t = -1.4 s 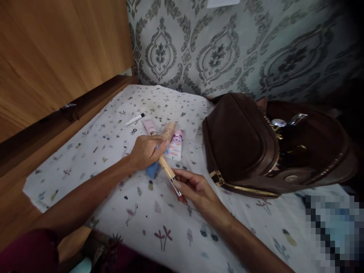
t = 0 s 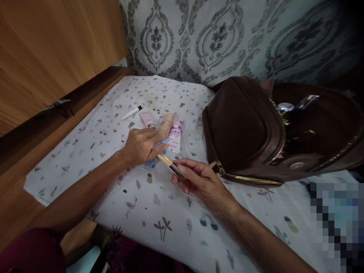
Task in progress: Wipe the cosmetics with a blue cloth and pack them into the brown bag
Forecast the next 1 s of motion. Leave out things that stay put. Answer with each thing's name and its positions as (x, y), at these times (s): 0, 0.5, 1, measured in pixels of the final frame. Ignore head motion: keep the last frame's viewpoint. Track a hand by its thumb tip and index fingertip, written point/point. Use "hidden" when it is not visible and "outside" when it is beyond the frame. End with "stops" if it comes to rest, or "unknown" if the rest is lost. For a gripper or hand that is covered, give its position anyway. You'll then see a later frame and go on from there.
right hand: (175, 164)/(170, 167) (174, 172)/(180, 147) (182, 161)/(176, 150)

